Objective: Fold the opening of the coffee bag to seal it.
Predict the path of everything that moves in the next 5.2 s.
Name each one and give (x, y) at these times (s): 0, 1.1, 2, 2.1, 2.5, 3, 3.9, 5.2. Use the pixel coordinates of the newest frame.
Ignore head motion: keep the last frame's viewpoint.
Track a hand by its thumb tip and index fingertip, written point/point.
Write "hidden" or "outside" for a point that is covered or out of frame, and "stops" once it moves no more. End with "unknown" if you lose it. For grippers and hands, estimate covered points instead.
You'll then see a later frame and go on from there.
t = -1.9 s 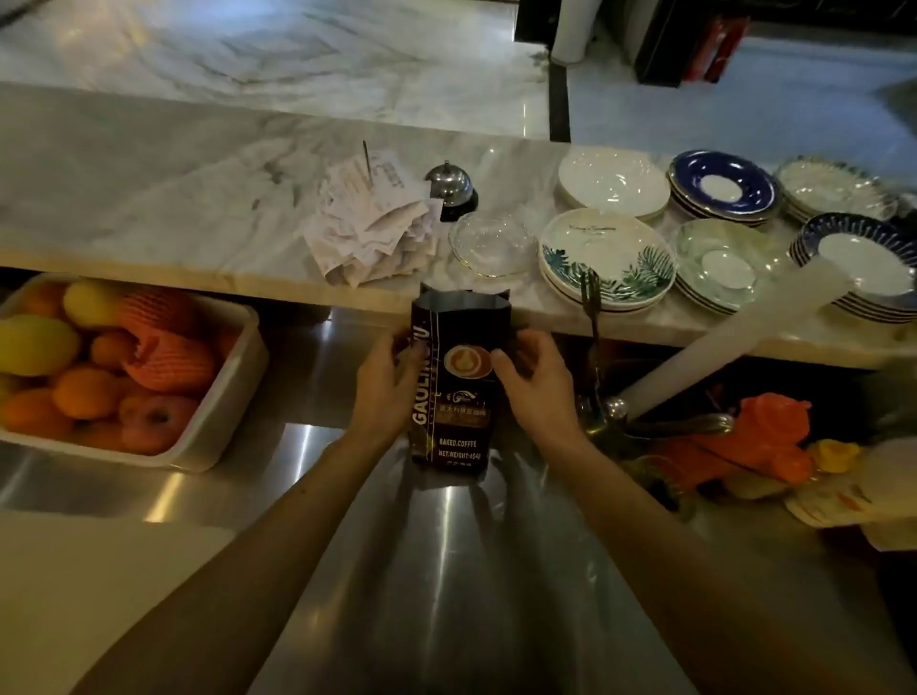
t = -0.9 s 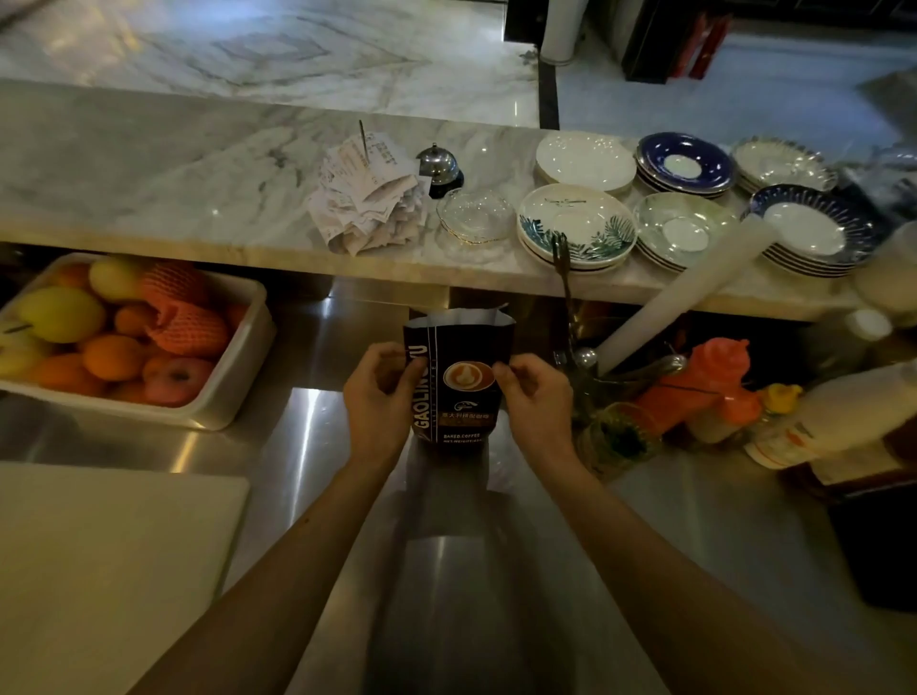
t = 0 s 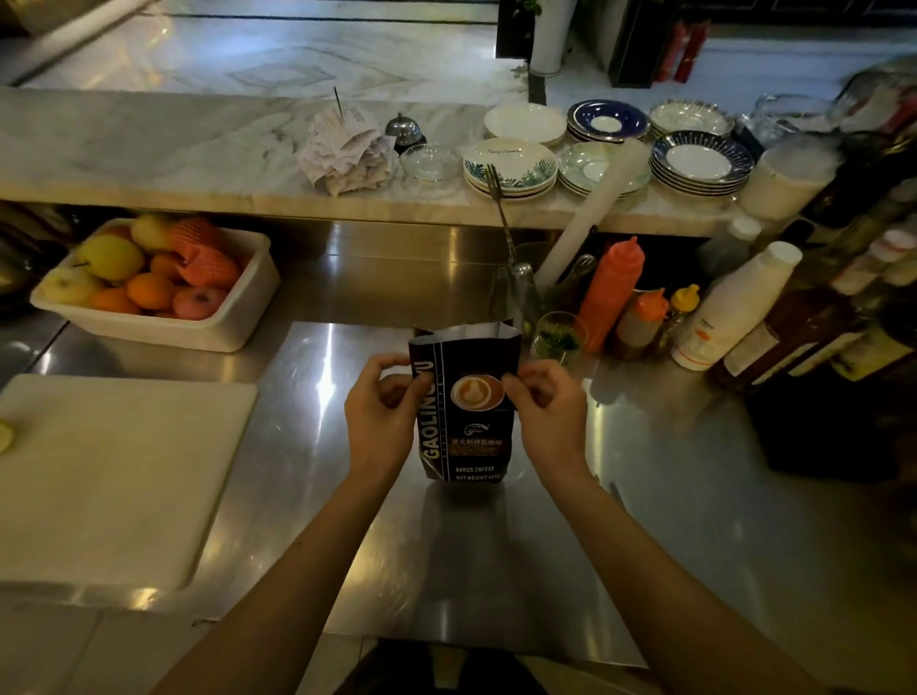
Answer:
dark brown coffee bag: (466, 406) (449, 493) (454, 482) (455, 479) (457, 467) (463, 454) (463, 460) (468, 472)
left hand: (423, 378)/(410, 366) (453, 443)/(435, 442) (414, 413)/(425, 439) (425, 415)/(435, 428) (421, 400)/(435, 399) (441, 408)/(442, 386) (442, 406)/(451, 397) (414, 431)/(441, 421)
right hand: (509, 379)/(515, 380) (483, 448)/(487, 438) (495, 405)/(487, 420) (503, 400)/(495, 416) (498, 381)/(488, 400) (494, 378)/(485, 395) (483, 395)/(477, 392) (518, 430)/(499, 421)

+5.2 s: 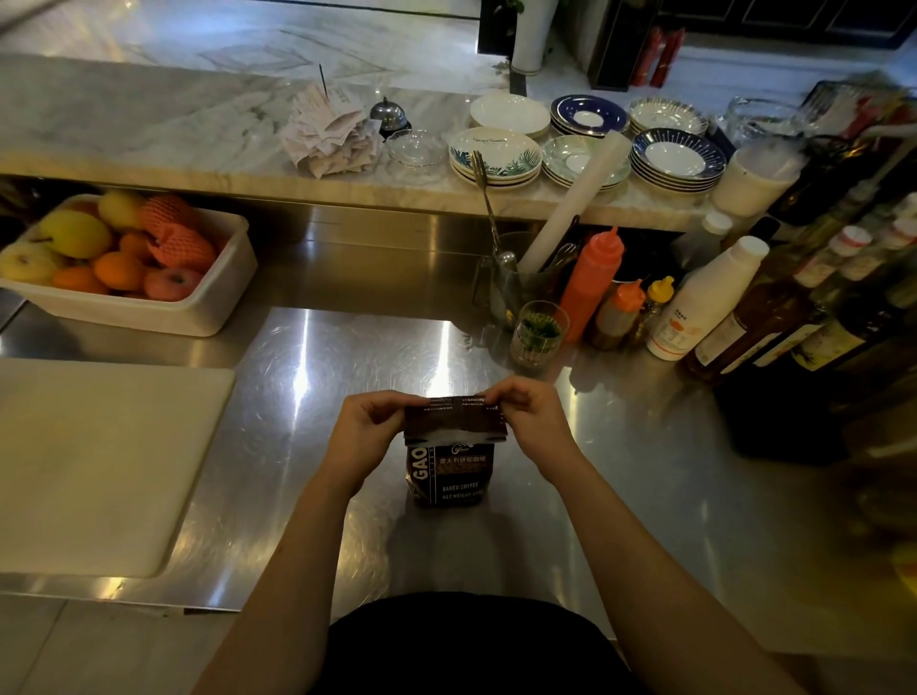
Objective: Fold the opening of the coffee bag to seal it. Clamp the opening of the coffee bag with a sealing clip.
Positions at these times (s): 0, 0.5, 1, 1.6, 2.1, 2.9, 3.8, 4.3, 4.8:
light blue sealing clip: (594, 499) (594, 499) (594, 499) (594, 499) (594, 499) (594, 499) (602, 516) stops
left hand: (399, 411)/(427, 400) (402, 405)/(425, 402) (437, 416)/(434, 394) (454, 419)/(457, 419) (428, 421)/(433, 417) (435, 446)/(436, 423) stops
right hand: (501, 411)/(484, 401) (498, 411)/(482, 402) (473, 409)/(466, 403) (468, 413)/(456, 419) (463, 414)/(472, 417) (491, 432)/(498, 435) (605, 557)/(615, 548) (613, 556)/(612, 552) (613, 554)/(615, 553)

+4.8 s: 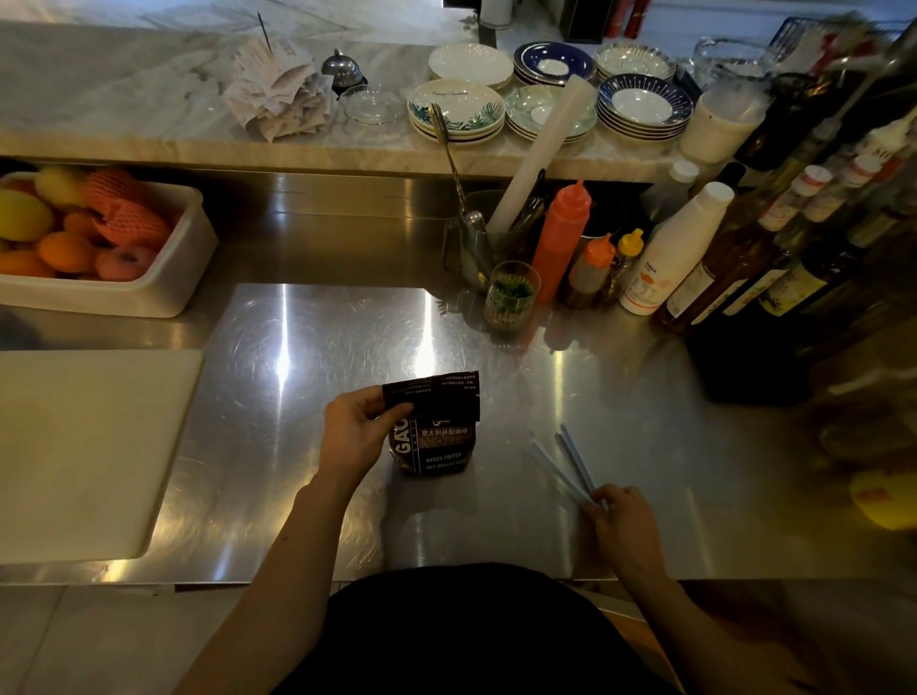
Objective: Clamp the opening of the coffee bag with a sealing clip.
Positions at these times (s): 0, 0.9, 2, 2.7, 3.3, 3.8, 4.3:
light blue sealing clip: (573, 470) (506, 405) (422, 409) (417, 399) (420, 408) (428, 410) (430, 409)
left hand: (405, 407)/(405, 385) (406, 416)/(406, 395) (411, 417)/(394, 394) (415, 416)/(401, 399) (420, 412)/(404, 397) (424, 411)/(408, 404) (404, 410)/(404, 402)
right hand: (590, 503)/(592, 502) (547, 418)/(542, 409) (481, 402)/(483, 380) (473, 393)/(478, 376) (475, 400)/(474, 377) (470, 404)/(466, 384) (473, 404)/(468, 386)

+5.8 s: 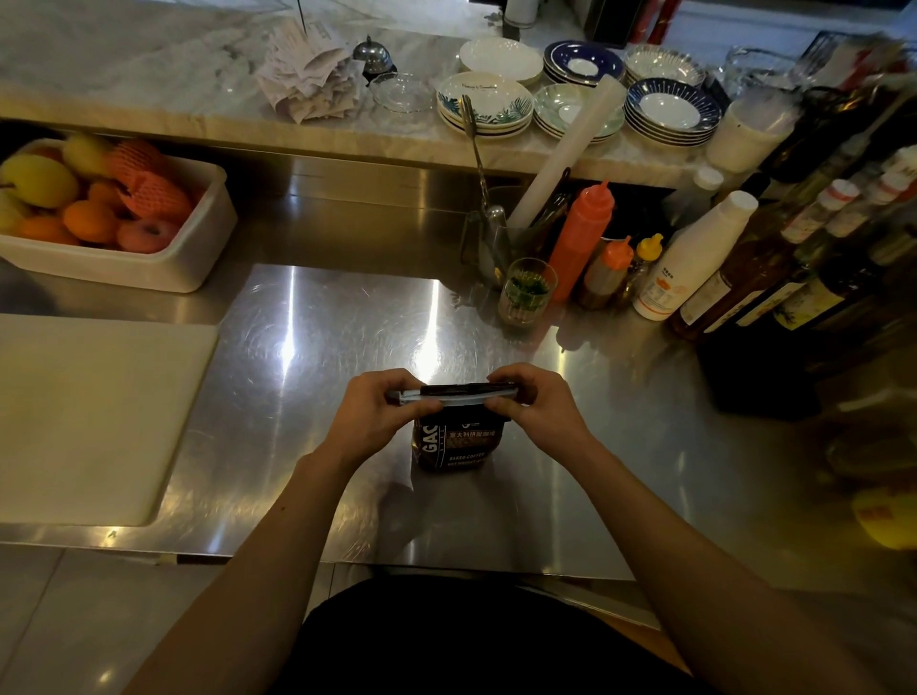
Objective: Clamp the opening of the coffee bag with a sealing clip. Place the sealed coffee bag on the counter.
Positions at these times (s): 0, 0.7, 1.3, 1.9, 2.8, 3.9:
dark brown coffee bag: (460, 430) (459, 424) (457, 419) (488, 438) (697, 617) outside
light blue sealing clip: (460, 397) (458, 390) (458, 389) (487, 402) (744, 558) hidden
left hand: (434, 400)/(428, 397) (413, 398)/(412, 389) (411, 389)/(408, 380) (455, 417)/(462, 391) (695, 561)/(701, 574) outside
right hand: (489, 401)/(488, 382) (505, 394)/(498, 381) (508, 399)/(503, 384) (541, 421)/(545, 405) (789, 648)/(774, 617) unknown

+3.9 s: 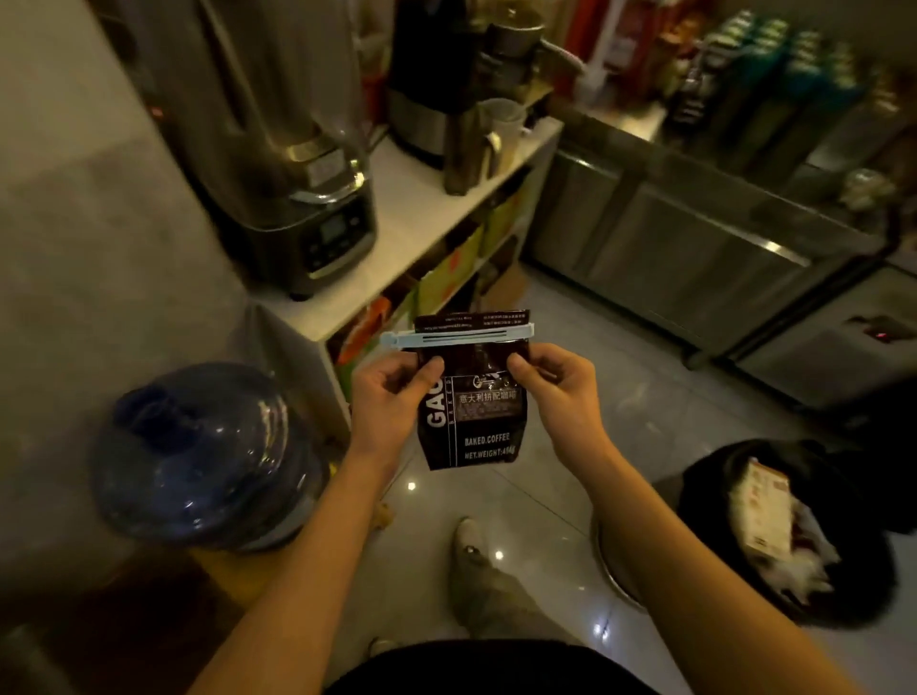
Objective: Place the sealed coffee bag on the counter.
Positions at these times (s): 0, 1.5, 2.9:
dark brown coffee bag: (473, 393) (743, 146) (763, 97)
light blue sealing clip: (458, 337) (750, 128) (767, 87)
left hand: (439, 364)/(440, 367) (739, 128)/(741, 126) (759, 86)/(758, 86)
right hand: (513, 361)/(505, 360) (770, 143)/(768, 138) (781, 99)/(779, 102)

